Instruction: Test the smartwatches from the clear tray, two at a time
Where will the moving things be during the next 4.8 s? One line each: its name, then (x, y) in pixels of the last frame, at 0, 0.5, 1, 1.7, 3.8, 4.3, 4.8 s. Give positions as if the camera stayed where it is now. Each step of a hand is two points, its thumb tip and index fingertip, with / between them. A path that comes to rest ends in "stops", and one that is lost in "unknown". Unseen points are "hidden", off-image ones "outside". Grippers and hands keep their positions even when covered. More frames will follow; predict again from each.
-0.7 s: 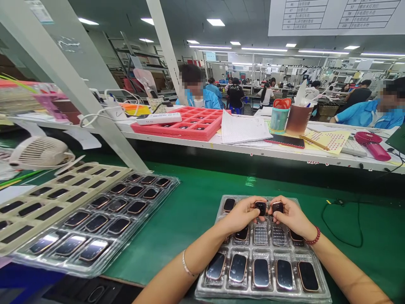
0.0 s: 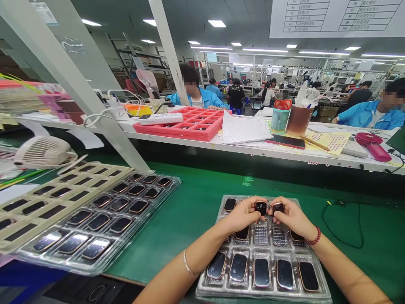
rose-gold smartwatch with black screen: (278, 209) (278, 209) (277, 208) (278, 210) (277, 207) (278, 213) (280, 223)
right hand: (273, 215)/(271, 207) (273, 216)/(270, 207) (273, 214)/(270, 206) (273, 214)/(270, 207) (282, 200)/(271, 196) unknown

